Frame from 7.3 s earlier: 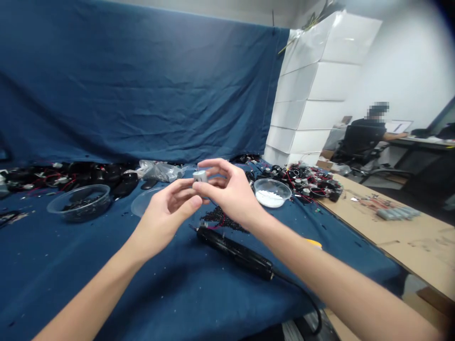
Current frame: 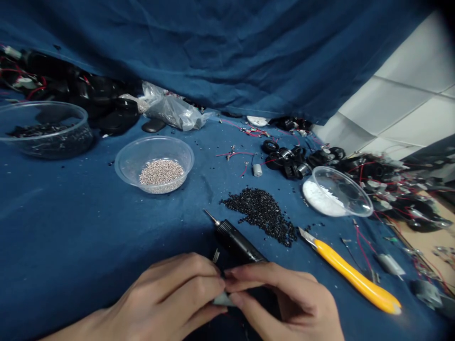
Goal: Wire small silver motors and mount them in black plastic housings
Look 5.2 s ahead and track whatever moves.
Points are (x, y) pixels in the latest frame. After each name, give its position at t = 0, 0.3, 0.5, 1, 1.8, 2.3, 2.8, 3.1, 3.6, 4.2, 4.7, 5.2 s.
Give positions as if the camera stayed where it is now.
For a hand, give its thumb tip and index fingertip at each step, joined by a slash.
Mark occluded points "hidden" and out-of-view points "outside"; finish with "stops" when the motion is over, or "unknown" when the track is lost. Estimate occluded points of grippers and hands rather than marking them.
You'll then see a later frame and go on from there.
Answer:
small silver motor with wires: (223, 299) (227, 289) (227, 284) (224, 294) (220, 278) (190, 250) (207, 265) (210, 266) (187, 242) (202, 265) (201, 247) (215, 269)
right hand: (233, 292)/(231, 284) (252, 271)/(249, 268) (275, 230)/(267, 213) (229, 279)/(219, 271) (327, 192)/(321, 184) (323, 193)/(316, 190) (331, 189)/(327, 182) (351, 172)/(348, 168) (229, 306)/(209, 302) (230, 302)/(219, 303) (229, 254)/(218, 253) (242, 275)/(241, 254)

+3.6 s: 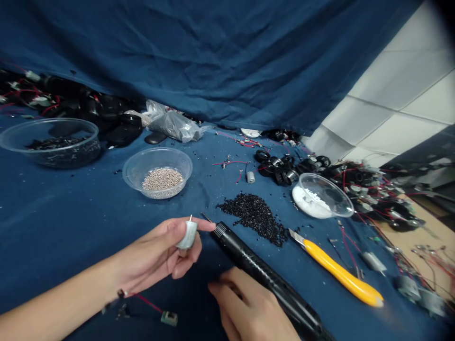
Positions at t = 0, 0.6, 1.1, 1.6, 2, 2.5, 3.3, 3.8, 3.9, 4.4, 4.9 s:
small silver motor with wires: (187, 235) (200, 254) (198, 240) (211, 260) (208, 260) (206, 264) (206, 258) (206, 259) (208, 260) (212, 263) (206, 269)
tiny white plastic gear: hidden hidden hidden (231, 258) (227, 268) (224, 266) (224, 263) (225, 261) (226, 262) (229, 267) (225, 271)
left hand: (189, 222)/(213, 228) (204, 255)/(229, 247) (209, 259)/(209, 238) (225, 280)/(214, 257) (223, 277)/(213, 257) (224, 283)/(212, 261) (222, 276)/(211, 256) (220, 273)/(213, 260) (220, 274)/(214, 261) (224, 275)/(218, 262) (216, 280)/(213, 264)
right hand: (224, 298)/(206, 295) (224, 295)/(215, 297) (223, 250)/(214, 249) (233, 261)/(232, 246) (230, 266)/(226, 250) (226, 269)/(220, 257) (226, 268)/(224, 257) (226, 269)/(228, 257) (227, 269)/(229, 256) (233, 270)/(234, 250) (227, 273)/(230, 260)

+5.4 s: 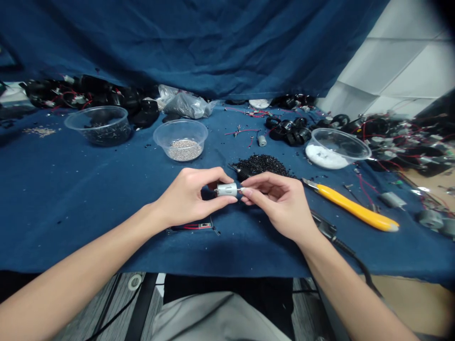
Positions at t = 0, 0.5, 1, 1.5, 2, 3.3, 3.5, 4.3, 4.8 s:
small silver motor with wires: (227, 190) (226, 190) (225, 190) (227, 193) (227, 190) (229, 194) (228, 191) (220, 188) (209, 191)
left hand: (236, 199)/(233, 189) (233, 199)/(231, 189) (233, 200)/(230, 190) (234, 202)/(233, 192) (234, 198)/(231, 190) (237, 201)/(233, 189) (235, 200)/(231, 190) (233, 196)/(227, 188) (211, 200)/(219, 187)
right hand: (241, 192)/(242, 187) (239, 195)/(237, 191) (239, 193)/(235, 192) (243, 192)/(236, 186) (244, 190)/(244, 183) (243, 191)/(245, 181) (242, 192)/(246, 181) (234, 195)/(236, 191) (213, 201)/(213, 172)

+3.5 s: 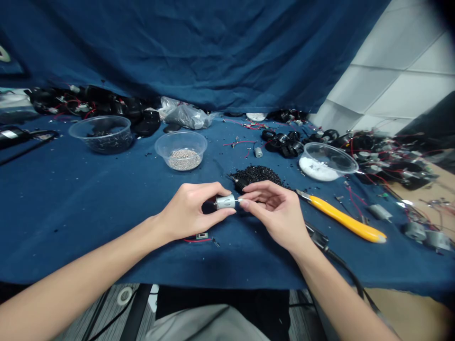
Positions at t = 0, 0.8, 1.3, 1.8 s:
small silver motor with wires: (225, 202) (218, 199) (208, 201) (215, 210)
tiny white plastic gear: (240, 200) (231, 205) hidden hidden
left hand: (232, 211)/(229, 201) (230, 207)/(224, 199) (209, 210)/(217, 198) (199, 210)/(208, 204)
right hand: (238, 203)/(242, 192) (231, 206)/(233, 202) (211, 212)/(211, 183) (210, 224)/(213, 191)

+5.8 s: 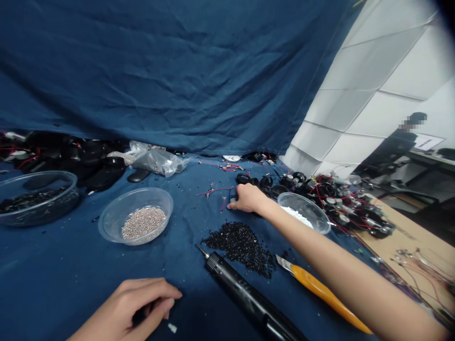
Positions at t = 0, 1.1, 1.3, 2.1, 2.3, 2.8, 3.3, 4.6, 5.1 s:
small silver motor with wires: (232, 202) (237, 258) (226, 277) (223, 299) (213, 321) (192, 338) (217, 304) (216, 324) (214, 328)
tiny white plastic gear: (172, 328) (172, 328) (172, 328) (172, 328) (172, 328) (172, 327) (172, 327) outside outside
left hand: (173, 303)/(180, 301) outside/(189, 271) (154, 282)/(180, 268) (158, 302)/(173, 291) outside outside outside/(167, 338) outside outside
right hand: (228, 201)/(238, 197) (225, 296)/(232, 250) (215, 324)/(226, 270) outside/(223, 297) outside/(203, 308) outside (189, 334)/(175, 316) (222, 321)/(179, 305) (227, 332)/(176, 309)

